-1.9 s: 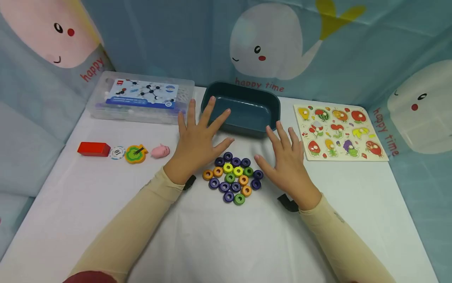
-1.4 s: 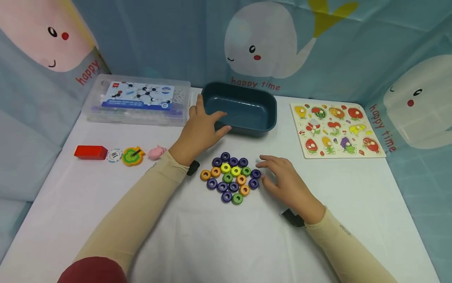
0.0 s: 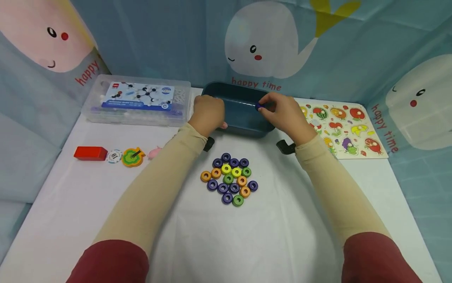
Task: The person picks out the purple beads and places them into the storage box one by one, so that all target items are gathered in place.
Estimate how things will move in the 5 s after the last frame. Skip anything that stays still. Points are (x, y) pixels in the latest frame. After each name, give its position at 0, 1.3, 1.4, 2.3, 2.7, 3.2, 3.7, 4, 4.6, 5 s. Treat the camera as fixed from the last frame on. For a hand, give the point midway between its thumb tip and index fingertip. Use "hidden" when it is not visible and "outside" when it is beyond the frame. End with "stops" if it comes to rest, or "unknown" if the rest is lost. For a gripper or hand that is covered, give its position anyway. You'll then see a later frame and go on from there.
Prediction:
purple ring bead: (258, 107) (241, 108) stops
purple ring bead: (253, 186) (253, 186) (253, 186) (250, 183) (264, 117) (259, 108) (253, 107) (247, 106) stops
purple ring bead: (227, 199) (227, 199) (227, 199) (227, 199) (227, 199) (227, 199) (227, 199) (227, 199) (227, 199) (219, 209)
right hand: (256, 108) (249, 173) (250, 185) (248, 187) (261, 120) (256, 106) (248, 103) (232, 136) (223, 208) (216, 215)

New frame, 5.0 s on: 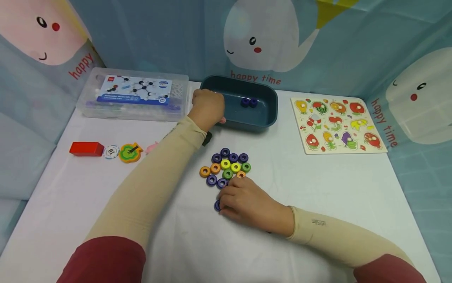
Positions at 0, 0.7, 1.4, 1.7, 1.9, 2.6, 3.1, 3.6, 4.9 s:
purple ring bead: (218, 205) (243, 104) hidden hidden hidden (252, 103) stops
purple ring bead: (243, 158) (243, 158) (243, 158) (243, 158) (243, 158) (242, 158) (242, 154) (262, 105) (259, 104)
right hand: (216, 212) (238, 108) (253, 108) (248, 103) (248, 101) (240, 162) (241, 156) (259, 104) (229, 193)

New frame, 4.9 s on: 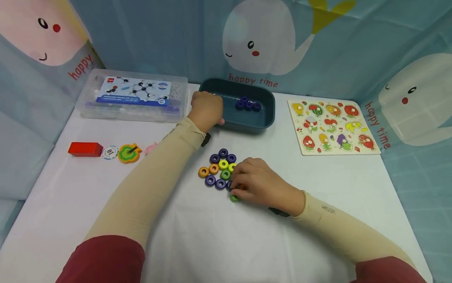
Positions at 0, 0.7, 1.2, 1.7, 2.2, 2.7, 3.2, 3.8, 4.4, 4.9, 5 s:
purple ring bead: (230, 186) (229, 186) (230, 186) (240, 159) (255, 113) stops
purple ring bead: (220, 184) (220, 184) (220, 184) (220, 184) (220, 184) (220, 184) (220, 184) (219, 190) (234, 148) (248, 114) (246, 114)
right hand: (228, 193) (226, 193) (225, 195) (234, 163) (250, 112) (249, 111) (230, 158) (218, 194) (233, 153) (245, 115) (243, 115)

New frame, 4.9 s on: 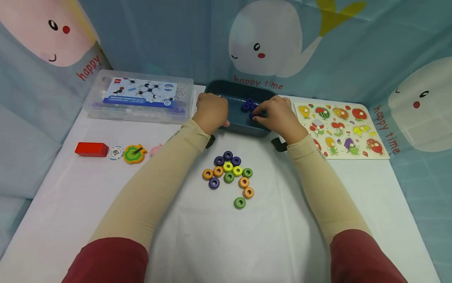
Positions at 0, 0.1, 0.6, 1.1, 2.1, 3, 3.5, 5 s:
purple ring bead: (214, 183) (214, 183) (214, 183) (214, 183) (214, 187) (243, 116) (245, 112) (243, 106)
right hand: (249, 117) (247, 117) (248, 114) (223, 167) (213, 190) (240, 115) (241, 111) (231, 160)

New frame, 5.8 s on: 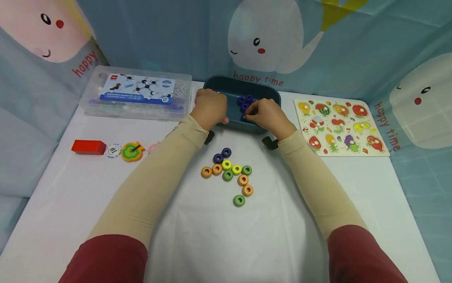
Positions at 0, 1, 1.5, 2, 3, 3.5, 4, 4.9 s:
purple ring bead: (244, 117) (237, 108) stops
purple ring bead: (226, 153) (226, 153) (226, 153) (226, 152) (245, 117) (247, 110) stops
right hand: (241, 115) (237, 101) (226, 148) (223, 156) (242, 117) (242, 112) (232, 119) (211, 160)

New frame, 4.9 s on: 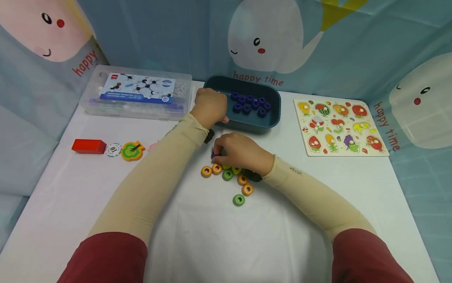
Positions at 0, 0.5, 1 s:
purple ring bead: (215, 156) (250, 114) (249, 118)
right hand: (211, 159) (244, 117) (246, 118)

